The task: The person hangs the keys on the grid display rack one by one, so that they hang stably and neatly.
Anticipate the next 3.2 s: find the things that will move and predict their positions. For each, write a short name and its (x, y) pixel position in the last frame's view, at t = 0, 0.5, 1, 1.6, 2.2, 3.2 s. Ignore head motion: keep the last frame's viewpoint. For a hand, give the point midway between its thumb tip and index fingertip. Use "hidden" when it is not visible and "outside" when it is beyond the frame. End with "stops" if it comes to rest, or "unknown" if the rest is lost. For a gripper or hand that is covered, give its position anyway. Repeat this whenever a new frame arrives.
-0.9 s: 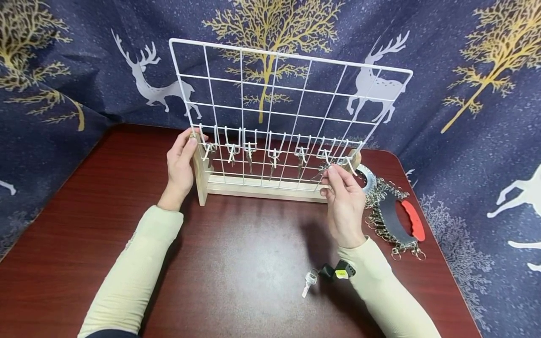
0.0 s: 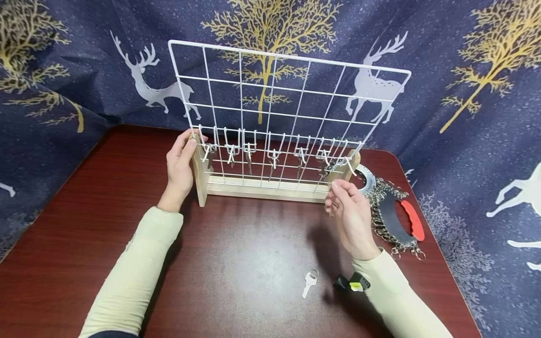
silver key on a ring: (309, 282) (309, 282) (309, 282) (306, 277) (307, 274) (325, 221)
right hand: (331, 185) (303, 255) (310, 277) (305, 274) (305, 268) (327, 222)

